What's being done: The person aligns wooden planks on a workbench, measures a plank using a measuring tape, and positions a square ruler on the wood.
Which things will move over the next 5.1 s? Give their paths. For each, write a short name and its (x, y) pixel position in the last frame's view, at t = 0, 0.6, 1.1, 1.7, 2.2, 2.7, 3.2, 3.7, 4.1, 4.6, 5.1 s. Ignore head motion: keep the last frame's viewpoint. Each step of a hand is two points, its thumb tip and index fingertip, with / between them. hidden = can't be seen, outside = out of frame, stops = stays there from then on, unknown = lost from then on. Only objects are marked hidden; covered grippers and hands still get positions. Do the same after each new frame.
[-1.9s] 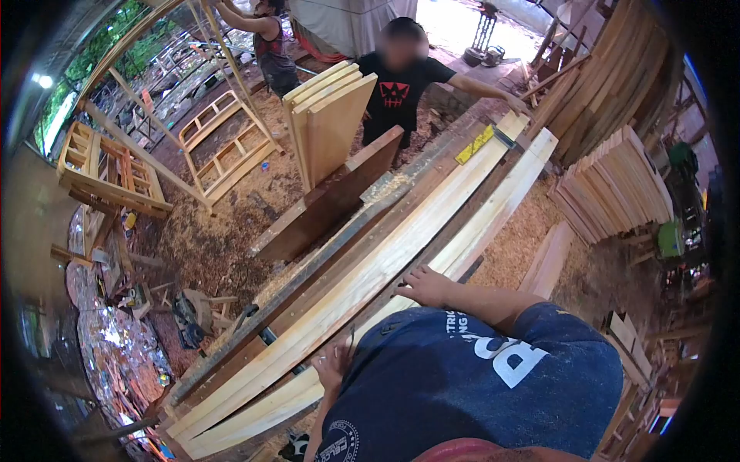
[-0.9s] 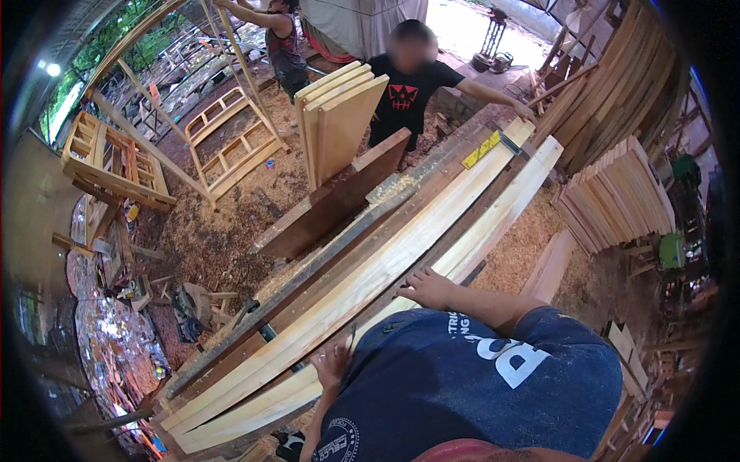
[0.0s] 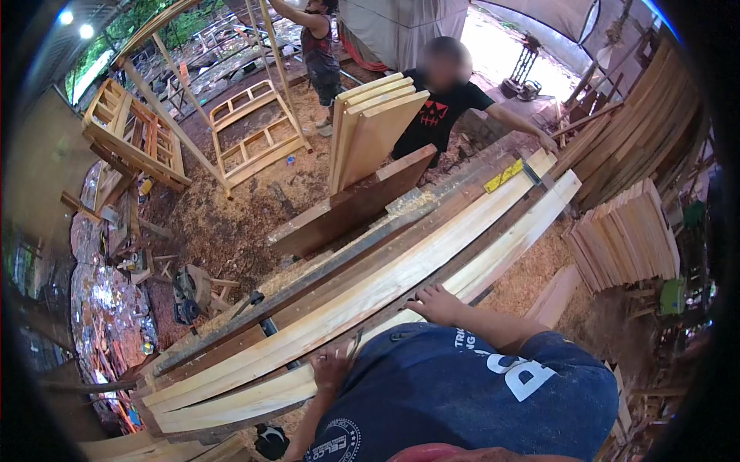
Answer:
try square with yellow blade and teal handle: (509, 173) (509, 173) (509, 173) (509, 173) (509, 173) (509, 173) (509, 173) (513, 174) (504, 210) (480, 255) (482, 252)
left hand: (351, 354)/(346, 343) (354, 353)/(344, 342) (353, 356)/(344, 341) (347, 357)/(345, 341) (338, 355)/(342, 339) (364, 371)/(343, 341) (358, 356)/(333, 345) (355, 359)/(339, 344) (372, 329)/(362, 321) (439, 248)/(438, 255) (444, 242)/(441, 248)
right hand: (422, 312)/(408, 305) (422, 313)/(408, 304) (428, 321)/(409, 305) (428, 316)/(410, 303) (425, 314)/(409, 304) (450, 302)/(447, 285) (497, 195)/(495, 187) (492, 181)/(491, 178) (478, 204)/(477, 204) (466, 253)/(463, 256) (464, 245)/(472, 256)

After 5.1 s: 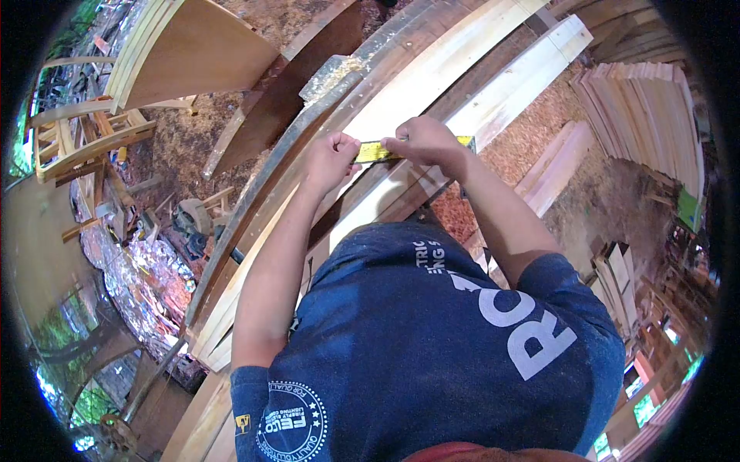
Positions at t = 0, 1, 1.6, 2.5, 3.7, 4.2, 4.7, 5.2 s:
try square with yellow blade and teal handle: (419, 149) (421, 143) (423, 144) (432, 105) (457, 25) (458, 17) (440, 65) (386, 122)
left hand: (358, 142)/(358, 149) (364, 138)/(359, 144) (364, 139)/(361, 145) (365, 99)/(359, 105) (348, 5)/(338, 15) outside/(334, 7) (347, 73)/(339, 78) (266, 233)/(256, 228)
right hand: (386, 144)/(408, 152) (387, 135)/(407, 141) (389, 136)/(411, 141) (391, 97)/(420, 99) (393, 8)/(430, 4) outside/(437, 4) (382, 64)/(416, 63) (356, 149)/(367, 130)

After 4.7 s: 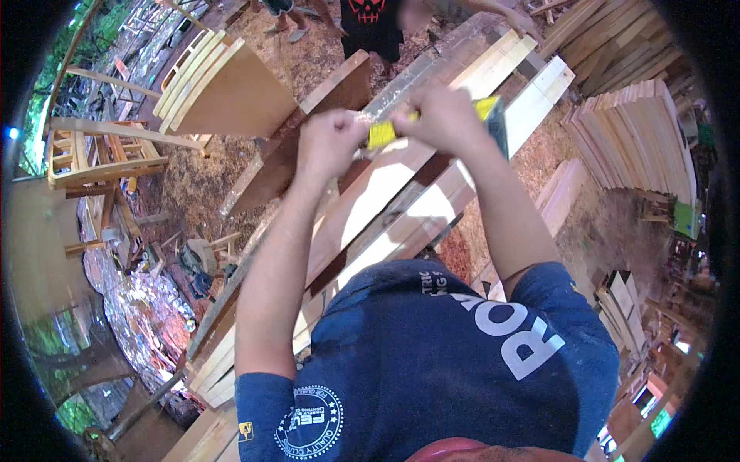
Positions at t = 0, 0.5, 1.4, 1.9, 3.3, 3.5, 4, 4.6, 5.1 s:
try square with yellow blade and teal handle: (439, 120) (395, 172) (375, 175) stops
left hand: (364, 128)/(356, 132) (282, 270)/(272, 265) (276, 267)/(274, 269) stops
right hand: (394, 121)/(420, 119) (369, 195)/(377, 179) (369, 206)/(360, 182) (367, 205)/(363, 178) (370, 204)/(363, 172) (369, 204)/(363, 171) (369, 204)/(364, 171) (370, 203)/(363, 170) (371, 202)/(358, 166)

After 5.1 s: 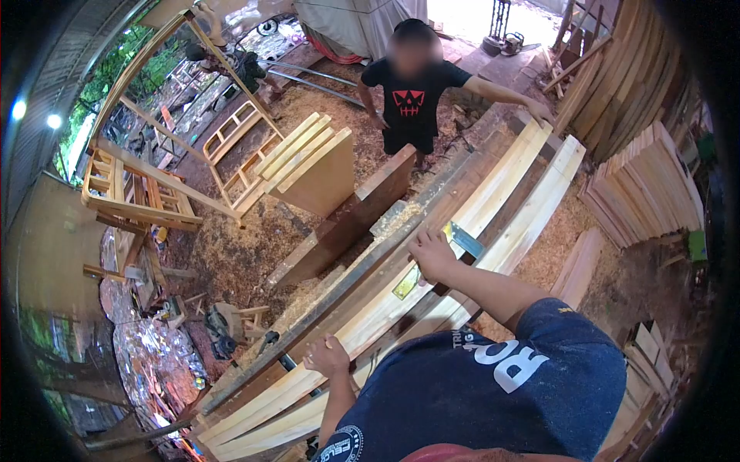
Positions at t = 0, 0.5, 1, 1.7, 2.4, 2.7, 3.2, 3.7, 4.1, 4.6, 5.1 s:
try square with yellow blade and teal handle: (429, 258) (429, 256) (429, 257) (427, 254) (429, 255) (432, 256) (432, 256) (423, 252) (414, 265) (391, 303) (387, 309)
right hand: (424, 280)/(414, 249) (424, 281)/(415, 254) (422, 272)/(413, 255) (420, 281)/(414, 260) (421, 279)/(416, 249) (531, 205)/(553, 190) (520, 250)/(532, 228) (460, 265)/(470, 246) (445, 287)/(457, 270) (426, 325)/(439, 299) (426, 328)/(432, 299)

